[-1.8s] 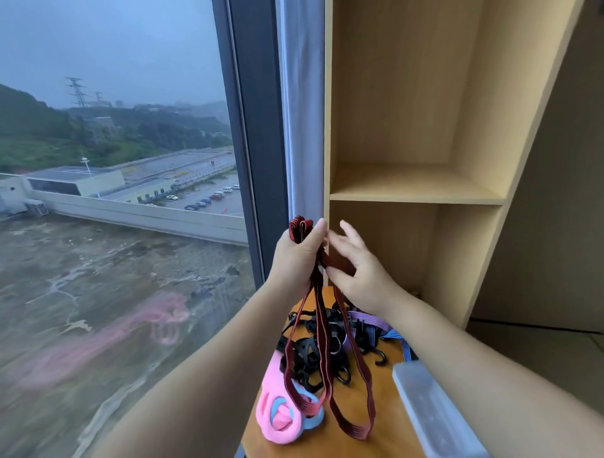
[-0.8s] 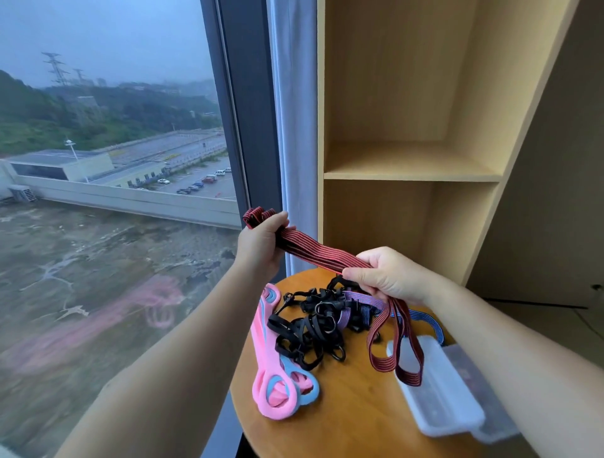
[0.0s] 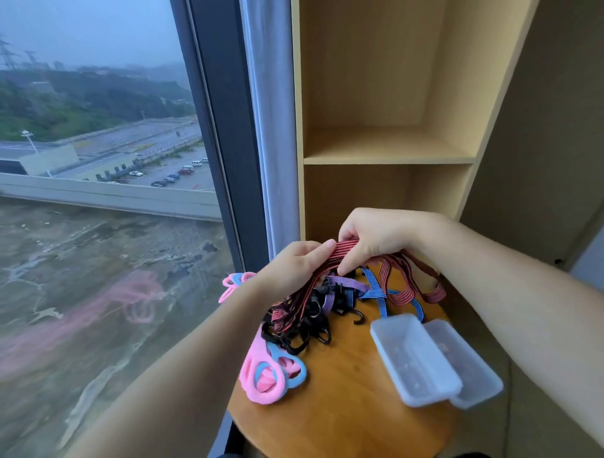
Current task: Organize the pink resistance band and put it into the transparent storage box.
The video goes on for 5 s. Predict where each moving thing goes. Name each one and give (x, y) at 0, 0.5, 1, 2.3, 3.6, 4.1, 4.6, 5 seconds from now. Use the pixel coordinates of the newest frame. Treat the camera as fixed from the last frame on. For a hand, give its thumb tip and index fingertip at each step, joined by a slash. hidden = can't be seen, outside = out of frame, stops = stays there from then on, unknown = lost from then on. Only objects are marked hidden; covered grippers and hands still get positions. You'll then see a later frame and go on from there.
red and black striped strap: (342, 253) (303, 266) (301, 274) (308, 285) (271, 197) (287, 200) (292, 205) (324, 259)
blue and black striped strap: (379, 294) (379, 294) (374, 281) (325, 182) (277, 75) (292, 180) (297, 190) (307, 214)
left hand: (333, 239)/(336, 266) (316, 246)/(313, 268) (305, 228)/(305, 246) (305, 182)/(316, 208) (293, 191)/(297, 215) (322, 206)/(315, 216) (330, 213)/(315, 223) (338, 222)/(323, 242)
right hand: (334, 269)/(347, 261) (326, 263)/(325, 249) (375, 299)/(379, 285) (307, 209)/(323, 192) (311, 70)/(314, 83) (299, 116)/(304, 133) (301, 155)/(310, 138) (312, 166)/(318, 167)

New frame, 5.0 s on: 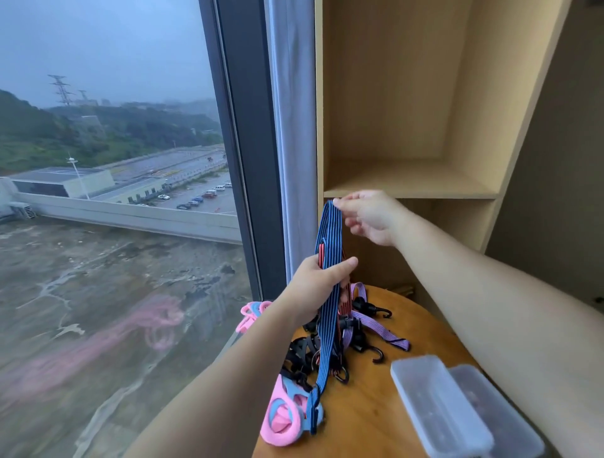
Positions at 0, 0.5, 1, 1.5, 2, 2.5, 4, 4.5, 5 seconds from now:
red and black striped strap: (343, 297) (341, 308) (290, 263) (296, 268) (295, 261) (298, 211) (342, 304) (335, 309) (335, 320)
blue and black striped strap: (330, 264) (324, 298) (301, 299) (307, 300) (307, 296) (311, 257) (329, 295) (324, 283) (322, 299)
purple striped strap: (368, 322) (368, 322) (368, 322) (361, 321) (361, 278) (346, 251) (352, 275) (346, 287) (349, 277)
left hand: (358, 262)/(343, 280) (350, 279)/(338, 289) (320, 269)/(307, 277) (322, 272)/(310, 283) (322, 265)/(311, 275) (341, 224)/(329, 220) (340, 230)/(350, 255) (345, 253)/(346, 253) (355, 262)/(351, 271)
right hand: (333, 205)/(339, 205) (344, 233)/(346, 233) (378, 313)/(369, 313) (377, 337)/(376, 326) (372, 257)/(368, 249) (362, 205)/(337, 199) (357, 246)/(344, 240) (351, 286)/(343, 277) (357, 239)/(342, 234)

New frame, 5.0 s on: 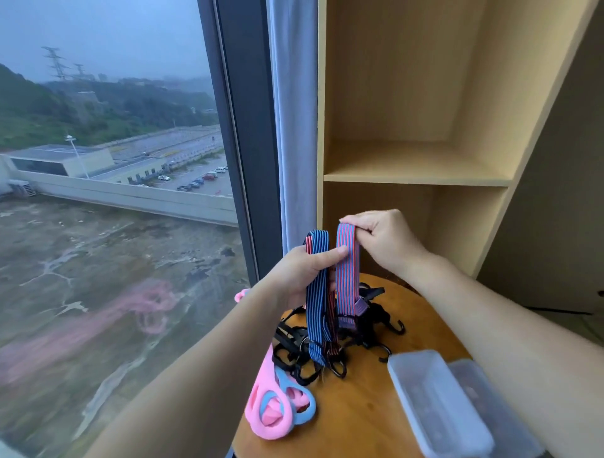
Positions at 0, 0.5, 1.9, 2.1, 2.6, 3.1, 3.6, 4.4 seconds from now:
red and black striped strap: (330, 316) (341, 305) (321, 263) (322, 271) (326, 277) (319, 285) (316, 276) (286, 230)
blue and black striped strap: (317, 293) (317, 310) (302, 307) (305, 311) (314, 316) (304, 319) (303, 314) (264, 285)
purple striped strap: (347, 269) (334, 259) (317, 223) (317, 231) (307, 244) (305, 245) (318, 240) (301, 180)
left hand: (354, 254)/(349, 264) (343, 269)/(338, 264) (318, 237)/(308, 243) (321, 244)/(312, 249) (328, 251)/(320, 256) (320, 253)/(313, 259) (319, 248)/(312, 252) (279, 190)/(265, 197)
right hand: (357, 228)/(341, 221) (359, 251)/(365, 261) (388, 265)/(398, 271) (382, 251)/(395, 255) (356, 325)/(341, 302) (358, 301)/(350, 305) (366, 276)/(364, 265) (384, 251)/(379, 258)

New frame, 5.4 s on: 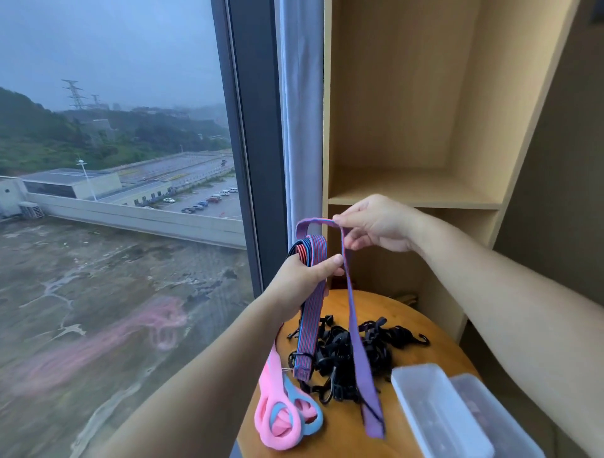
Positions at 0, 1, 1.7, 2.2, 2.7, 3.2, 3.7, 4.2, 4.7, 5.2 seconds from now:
red and black striped strap: (302, 253) (330, 304) (357, 317) (283, 300) (286, 297) (323, 303) (321, 314) (323, 322) (337, 343) (328, 355)
blue and black striped strap: (305, 247) (297, 354) (281, 373) (264, 331) (275, 320) (323, 326) (311, 347) (314, 349) (329, 329) (334, 333)
purple striped strap: (316, 250) (302, 290) (295, 309) (261, 301) (266, 300) (310, 306) (306, 332) (305, 337) (318, 317) (322, 325)
tangle of black hooked cords: (351, 354) (351, 354) (351, 354) (337, 355) (356, 342) (391, 330) (392, 325) (389, 325) stops
left hand: (342, 257)/(341, 272) (326, 289)/(323, 283) (320, 301)/(315, 307) (279, 271)/(275, 274) (279, 272)/(275, 275) (317, 271)/(309, 279) (312, 302)/(300, 289) (314, 299)/(307, 301) (320, 276)/(310, 280) (319, 276)/(299, 276)
right hand: (330, 223)/(332, 231) (326, 287)/(306, 252) (343, 286)/(321, 276) (336, 356)/(330, 310) (330, 381)/(326, 342) (352, 351)/(360, 321) (350, 346)/(361, 319) (348, 351)/(361, 317) (323, 329)/(323, 305) (321, 344)/(320, 336)

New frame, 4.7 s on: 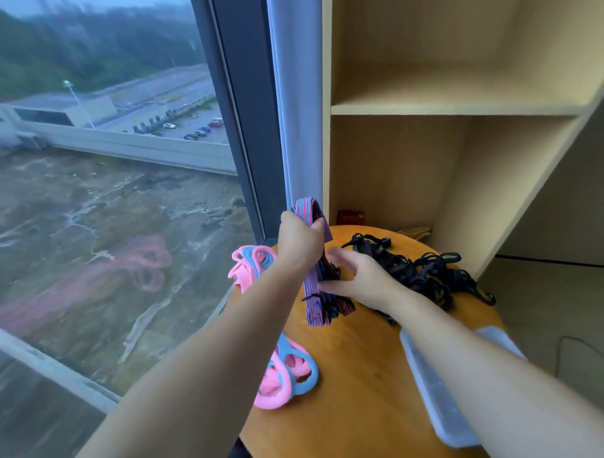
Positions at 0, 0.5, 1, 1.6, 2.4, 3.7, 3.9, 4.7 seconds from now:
red and black striped strap: (336, 297) (324, 308) (312, 306) (338, 346) stops
blue and black striped strap: (326, 283) (332, 285) (320, 294) (337, 324) stops
purple striped strap: (312, 269) (318, 277) (312, 287) stops
transparent plastic box: (447, 389) (447, 389) (447, 389) (447, 389) (455, 383) (461, 383) (414, 382) (358, 451)
left hand: (316, 217)/(303, 221) (315, 216)/(290, 215) (317, 259)/(297, 250) (307, 287)/(314, 278) (413, 391)/(410, 369) (389, 378)/(385, 360) (382, 372)/(379, 361) (338, 441)/(327, 409)
right hand: (316, 287)/(319, 253) (316, 300)/(315, 289) (314, 312)/(326, 301) (343, 298)/(348, 311) (505, 439)/(492, 430) (473, 418)/(466, 422) (451, 446)/(440, 453) (382, 441)/(373, 419)

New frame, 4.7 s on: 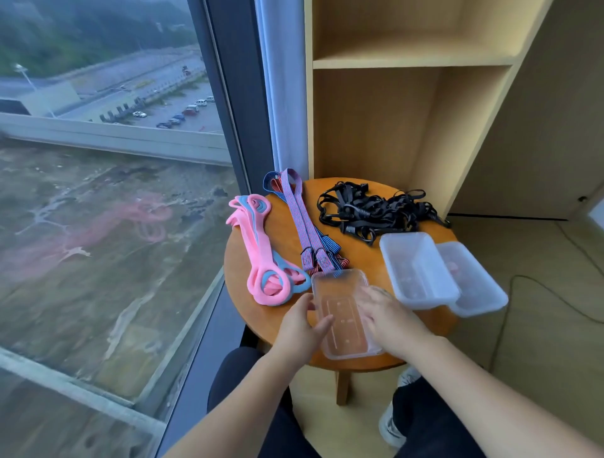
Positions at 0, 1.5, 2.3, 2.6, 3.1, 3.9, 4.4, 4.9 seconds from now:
pink and blue resistance band pair: (260, 248) (266, 248) (261, 185) (264, 165) (288, 237) (292, 225) (287, 165) (310, 143)
blue resistance band: (292, 274) (292, 274) (292, 274) (292, 274) (263, 261) (256, 232) (255, 130) outside
left hand: (330, 314)/(320, 297) (290, 291)/(295, 282) (258, 174)/(253, 183) (256, 147)/(258, 150) (269, 259)/(262, 250) (234, 223)/(241, 229) (216, 37)/(233, 41) outside
right hand: (363, 310)/(356, 301) (335, 288)/(331, 289) (315, 216)/(307, 215) (288, 164)/(285, 124) (298, 215)/(299, 221) (298, 211)/(301, 205) (259, 55)/(253, 48) outside

